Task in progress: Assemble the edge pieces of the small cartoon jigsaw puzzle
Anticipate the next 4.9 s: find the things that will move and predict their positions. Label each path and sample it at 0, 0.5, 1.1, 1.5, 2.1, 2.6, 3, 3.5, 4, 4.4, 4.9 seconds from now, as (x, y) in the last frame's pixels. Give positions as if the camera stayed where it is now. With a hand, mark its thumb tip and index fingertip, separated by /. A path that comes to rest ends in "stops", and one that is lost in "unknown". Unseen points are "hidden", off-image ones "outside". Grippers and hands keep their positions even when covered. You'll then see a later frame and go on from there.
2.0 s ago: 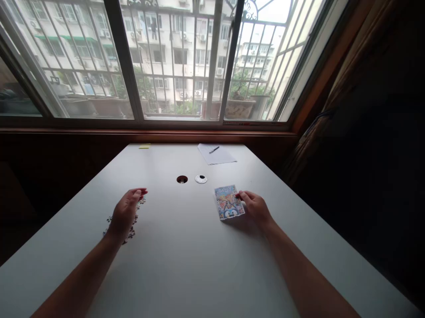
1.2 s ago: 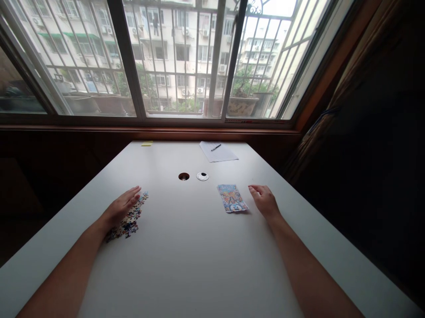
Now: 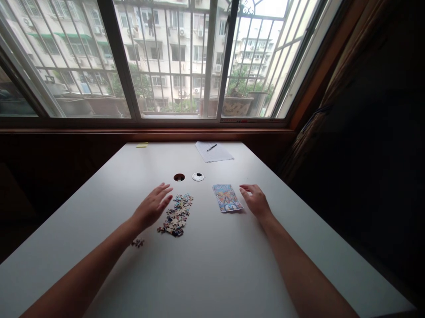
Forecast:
pile of colorful jigsaw pieces: (177, 216) (177, 216) (186, 213) (190, 219) (184, 216) stops
left hand: (170, 198)/(174, 190) (131, 236)/(135, 215) (189, 220)/(185, 198) (196, 215)/(191, 195) (173, 197)/(178, 188) (176, 205)/(187, 199) (178, 205)/(187, 200) (180, 207)/(186, 203) (181, 213)/(185, 208) (181, 212)/(185, 209) (182, 216)/(186, 210)
right hand: (243, 189)/(241, 187) (241, 189)/(238, 188) (240, 191)/(237, 189) (235, 193)/(231, 191) (197, 208)/(193, 203) (195, 206)/(189, 202) (195, 205)/(193, 204) (195, 205)/(191, 203) (196, 200)/(197, 203) (197, 200)/(197, 202) (190, 211)/(188, 207)

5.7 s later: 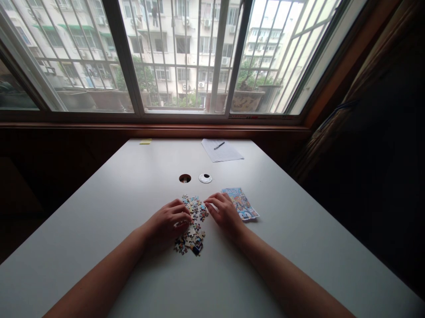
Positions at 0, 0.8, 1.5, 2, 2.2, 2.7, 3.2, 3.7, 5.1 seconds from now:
left hand: (189, 224)/(193, 223) (184, 211)/(188, 212) (174, 197)/(179, 196) (187, 215)/(194, 205) (187, 214)/(193, 205) (185, 211)/(191, 207) (184, 209)/(189, 206) (184, 210)/(189, 206) (189, 220)/(192, 220)
right hand: (207, 204)/(204, 205) (199, 219)/(193, 213) (199, 220)/(197, 220) (197, 225)/(195, 218) (197, 222)/(196, 219) (204, 211)/(202, 210) (198, 245)/(197, 235) (197, 230)/(197, 230) (202, 216)/(200, 217)

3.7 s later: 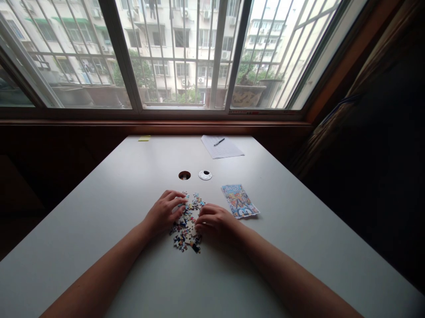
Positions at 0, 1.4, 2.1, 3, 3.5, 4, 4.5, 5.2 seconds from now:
left hand: (184, 207)/(189, 203) (189, 217)/(192, 217) (180, 202)/(182, 201) (176, 201)/(182, 202) (181, 217)/(186, 216) (183, 218)/(184, 217) (181, 216)/(185, 216) (183, 221)/(186, 221)
right hand: (197, 228)/(197, 228) (202, 214)/(200, 214) (197, 241)/(195, 233) (200, 227)/(195, 225) (194, 247)/(187, 237) (201, 229)/(197, 229) (196, 231)/(189, 222) (196, 229)/(192, 226)

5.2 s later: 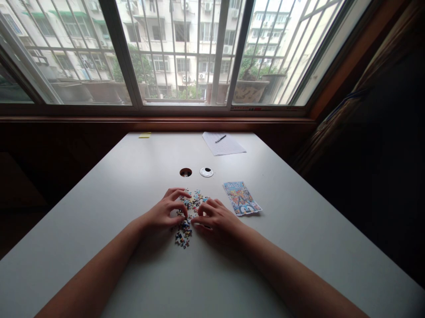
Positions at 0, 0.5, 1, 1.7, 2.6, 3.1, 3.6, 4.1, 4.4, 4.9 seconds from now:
left hand: (184, 218)/(187, 218) (185, 227)/(189, 221) (186, 221)/(184, 218) (184, 212)/(183, 211) (184, 211)/(182, 211) (185, 214)/(185, 214) (189, 217)/(188, 217) (190, 217)/(189, 217) (186, 204)/(187, 204) (169, 191)/(170, 188)
right hand: (197, 226)/(193, 223) (199, 226)/(197, 226) (200, 225)/(198, 225) (197, 229)/(194, 225) (199, 233)/(190, 229) (198, 221)/(194, 215) (197, 220)/(196, 219) (198, 219)/(197, 220) (200, 216)/(200, 217) (205, 211)/(205, 213)

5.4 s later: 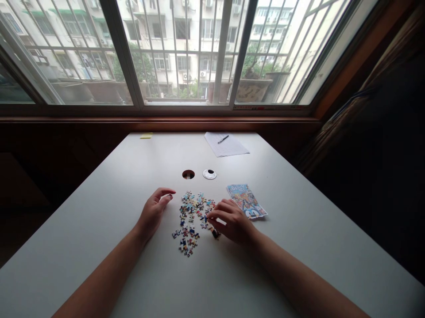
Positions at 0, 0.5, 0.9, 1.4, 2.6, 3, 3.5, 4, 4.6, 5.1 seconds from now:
left hand: (171, 196)/(174, 193) (171, 197)/(175, 194) (173, 197)/(177, 194) (173, 205)/(177, 204) (177, 212)/(181, 212) (177, 211)/(181, 212) (176, 212)/(181, 211) (177, 210)/(181, 209) (180, 214)/(185, 210) (180, 213)/(183, 209)
right hand: (211, 219)/(209, 220) (209, 221)/(208, 222) (207, 223)/(207, 224) (213, 236)/(213, 237) (212, 239)/(213, 241) (213, 240)/(214, 241) (212, 241)/(214, 241) (213, 240)/(212, 241) (210, 245)/(207, 238) (211, 246)/(207, 240)

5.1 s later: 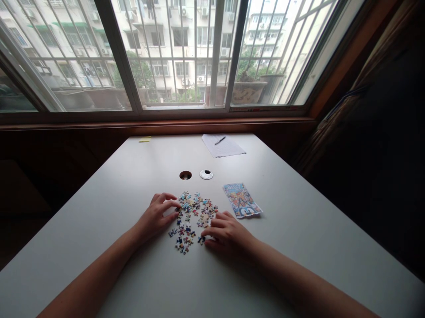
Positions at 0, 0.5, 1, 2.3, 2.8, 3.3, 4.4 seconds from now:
left hand: (176, 212)/(180, 208) (176, 212)/(180, 209) (176, 211)/(179, 209) (173, 209)/(177, 208) (180, 229)/(188, 224) stops
right hand: (206, 242)/(203, 237) (206, 242)/(203, 238) (205, 243)/(204, 238) (206, 243)/(204, 239) (210, 231)/(204, 223) (211, 228)/(207, 225) (218, 237)/(213, 224)

